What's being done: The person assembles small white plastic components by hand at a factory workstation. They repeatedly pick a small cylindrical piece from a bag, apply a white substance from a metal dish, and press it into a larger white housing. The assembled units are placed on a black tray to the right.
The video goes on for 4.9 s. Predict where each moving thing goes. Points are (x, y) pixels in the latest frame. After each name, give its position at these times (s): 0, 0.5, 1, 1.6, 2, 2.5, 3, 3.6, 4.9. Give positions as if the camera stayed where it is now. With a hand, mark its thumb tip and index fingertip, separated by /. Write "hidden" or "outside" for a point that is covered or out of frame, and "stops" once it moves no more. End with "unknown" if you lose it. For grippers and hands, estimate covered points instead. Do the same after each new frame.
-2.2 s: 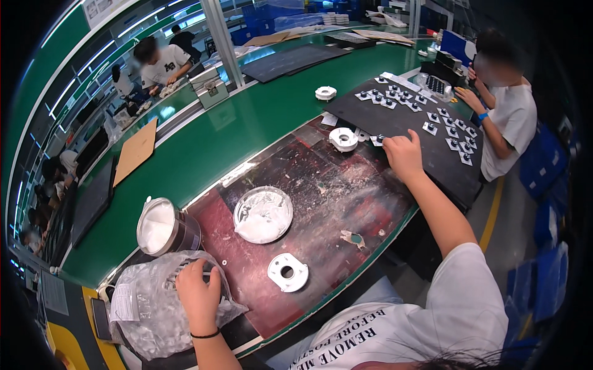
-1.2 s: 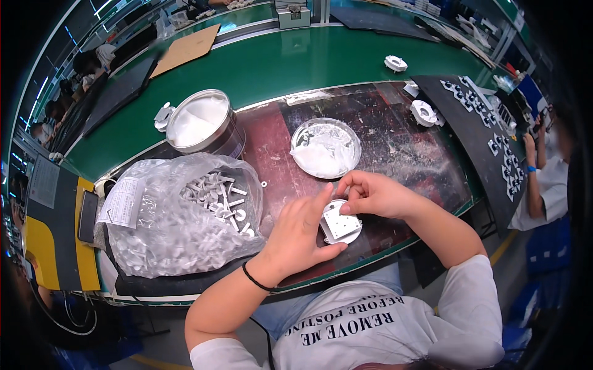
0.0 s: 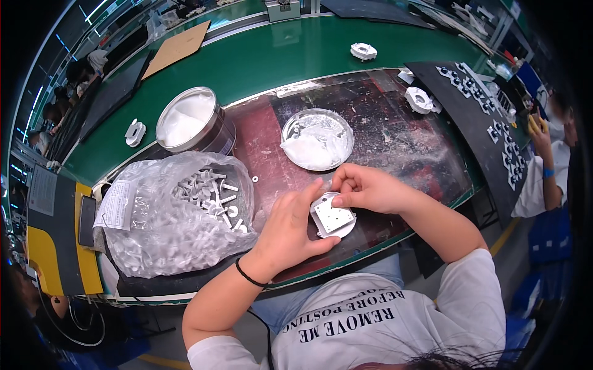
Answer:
white flanged plastic pin: hidden hidden hidden hidden hidden hidden (228, 185) (256, 183) (344, 136)
white round plastic housing: (363, 51) (363, 51) (363, 51) (363, 51) (363, 51) (294, 58) (391, 89) stops
left hand: (331, 240)/(319, 177) (330, 238)/(316, 176) (330, 238)/(316, 176) (332, 237)/(319, 175) (333, 237)/(318, 173) (226, 191)/(221, 170) (223, 191)/(226, 178) (259, 189)/(250, 149) (288, 216)/(260, 156)
right hand: (334, 204)/(334, 193) (332, 198)/(330, 197) (330, 199)/(332, 199) (341, 250)/(339, 229) (319, 116)/(315, 104) (299, 71)/(299, 55) (389, 105)/(392, 89) (356, 154)/(353, 138) (351, 137)/(352, 133)

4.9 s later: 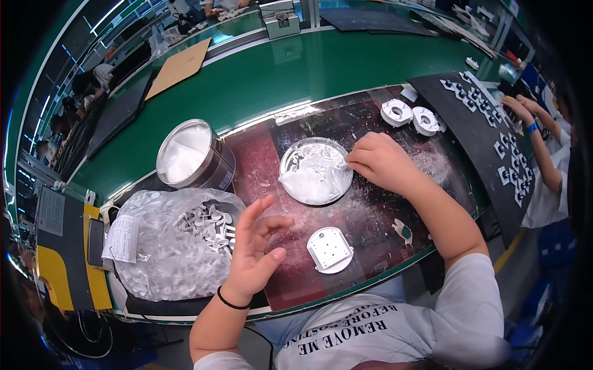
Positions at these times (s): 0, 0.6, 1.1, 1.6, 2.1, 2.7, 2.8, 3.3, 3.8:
white flanged plastic pin: (345, 165) (343, 164) (343, 165) (338, 191) (326, 226) (330, 227) (330, 226) (330, 226) (316, 226)
left hand: (284, 255)/(257, 195) (290, 258)/(273, 205) (289, 260)/(277, 211) (308, 274)/(268, 202) (329, 274)/(301, 205) (329, 273)/(298, 205) (329, 274)/(296, 205) (330, 274)/(297, 205) (326, 269)/(277, 203)
right hand: (352, 166)/(352, 161) (352, 167)/(350, 161) (352, 168)/(351, 162) (341, 203)/(332, 199) (331, 235)/(322, 226) (333, 236)/(323, 228) (334, 235)/(324, 228) (333, 236)/(323, 228) (372, 192)/(357, 182)

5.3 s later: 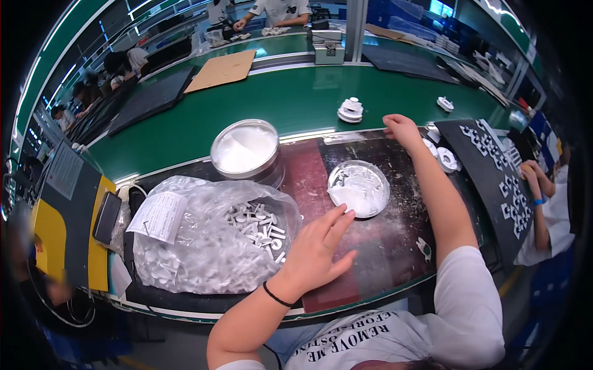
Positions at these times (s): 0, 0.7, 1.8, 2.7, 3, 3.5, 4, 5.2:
white round plastic housing: (429, 148) (420, 155) (360, 265) stops
left hand: (351, 255)/(352, 211) (342, 252)/(350, 213) (289, 224)/(285, 214) (272, 223)/(272, 209) (272, 223)/(270, 209) (272, 223)/(270, 209) (280, 223)/(273, 208) (285, 222)/(275, 209)
right hand: (385, 120)/(386, 119) (413, 160)/(414, 152) (383, 208)/(374, 205) (468, 153)/(477, 150) (468, 151)/(477, 150) (469, 153)/(478, 154) (467, 191)/(477, 180) (399, 147)/(400, 134)

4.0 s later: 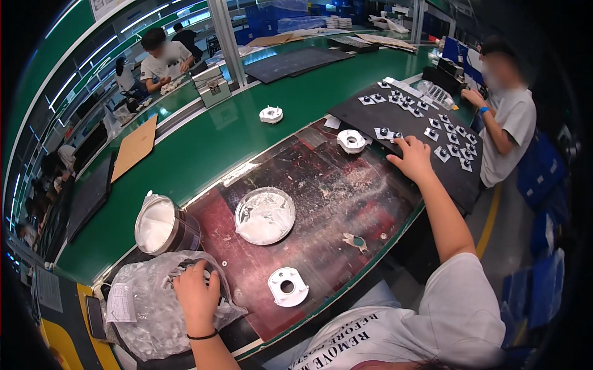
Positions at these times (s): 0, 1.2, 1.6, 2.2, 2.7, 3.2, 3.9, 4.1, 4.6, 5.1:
white round plastic housing: (271, 115) (271, 115) (226, 134) (300, 146) stops
white square plate with holes: (384, 133) (384, 133) (384, 133) (384, 133) (384, 133) (381, 132) (334, 175) (310, 244) (287, 287) (284, 286)
left hand: (214, 274)/(204, 264) (217, 272)/(206, 264) (222, 271)/(208, 267) (222, 271)/(209, 265) (221, 272)/(209, 265) (221, 272)/(209, 264) (221, 273)/(207, 264) (221, 269)/(207, 259) (247, 283)/(241, 265) (286, 312)/(262, 265)
right hand: (389, 157)/(396, 141) (297, 154)/(294, 141) (236, 146)/(240, 128) (302, 165)/(307, 149) (377, 154)/(376, 139) (376, 152)/(377, 140) (342, 167)/(337, 161) (310, 231)/(303, 228) (285, 290)/(280, 287) (297, 296)/(286, 273)

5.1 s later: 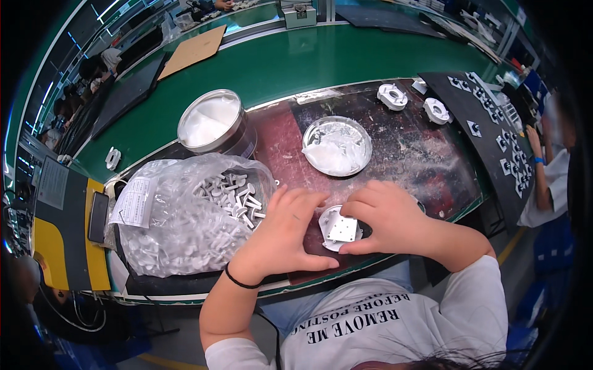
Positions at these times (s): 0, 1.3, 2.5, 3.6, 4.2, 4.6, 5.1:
white flanged plastic pin: hidden hidden hidden hidden (246, 193) (313, 195) (341, 160)
left hand: (330, 258)/(326, 197) (337, 249)/(338, 186) (340, 250)/(342, 188) (277, 209)/(269, 193) (243, 196)/(244, 188) (301, 204)/(292, 201) (302, 214)/(289, 218)
right hand: (349, 244)/(348, 214) (361, 241)/(350, 225) (362, 241)/(351, 225) (405, 222)/(402, 209) (412, 225)/(411, 217) (341, 227)/(336, 211) (343, 169)/(335, 162)

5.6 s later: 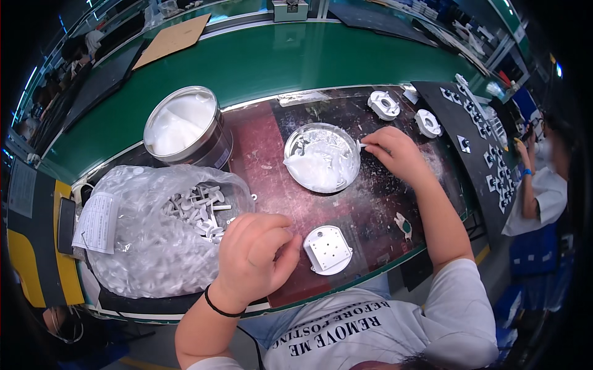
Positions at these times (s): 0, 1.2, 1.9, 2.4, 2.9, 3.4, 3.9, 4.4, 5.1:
white round plastic housing: (328, 251) (328, 251) (328, 251) (329, 251) (325, 250) (308, 172) (275, 71) stops
white round plastic housing: (384, 105) (384, 105) (384, 105) (384, 105) (384, 105) (384, 105) (384, 105) (387, 109) (336, 256)
white square plate with holes: (328, 249) (328, 249) (328, 249) (329, 252) (325, 250) (307, 164) (275, 60) stops
white flanged plastic pin: (360, 145) (361, 148) (362, 203) (326, 230) (319, 234) (303, 148) (283, 53) stops
left hand: (294, 238)/(287, 233) (293, 237)/(288, 229) (326, 287)/(314, 216) (325, 277)/(320, 226) (322, 274)/(319, 224) (310, 248)/(272, 180) (310, 244)/(290, 186) (303, 239)/(296, 190) (329, 276)/(325, 203)
right hand: (370, 148)/(368, 140) (371, 150)/(369, 144) (360, 215)/(355, 204) (333, 237)/(326, 228) (356, 231)/(336, 213) (329, 149)/(316, 152) (325, 69)/(326, 74) (376, 115)/(387, 95) (346, 212)/(305, 222)

